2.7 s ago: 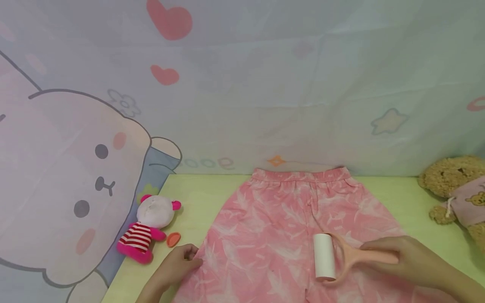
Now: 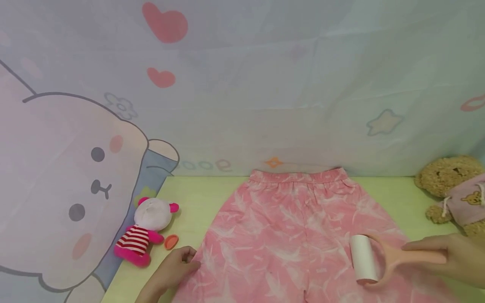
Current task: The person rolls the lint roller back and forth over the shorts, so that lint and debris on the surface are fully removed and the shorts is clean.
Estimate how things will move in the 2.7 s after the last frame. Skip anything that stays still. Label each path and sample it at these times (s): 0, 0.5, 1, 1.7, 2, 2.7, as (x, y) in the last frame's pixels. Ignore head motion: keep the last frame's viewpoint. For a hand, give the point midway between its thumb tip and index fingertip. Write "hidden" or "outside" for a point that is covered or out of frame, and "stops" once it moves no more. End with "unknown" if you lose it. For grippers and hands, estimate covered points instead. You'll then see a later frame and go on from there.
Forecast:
peach-handled lint roller: (383, 258) (359, 258) (340, 258) (339, 259) (350, 241) (391, 187)
right hand: (396, 250) (372, 251) (352, 251) (352, 254) (362, 237) (391, 195)

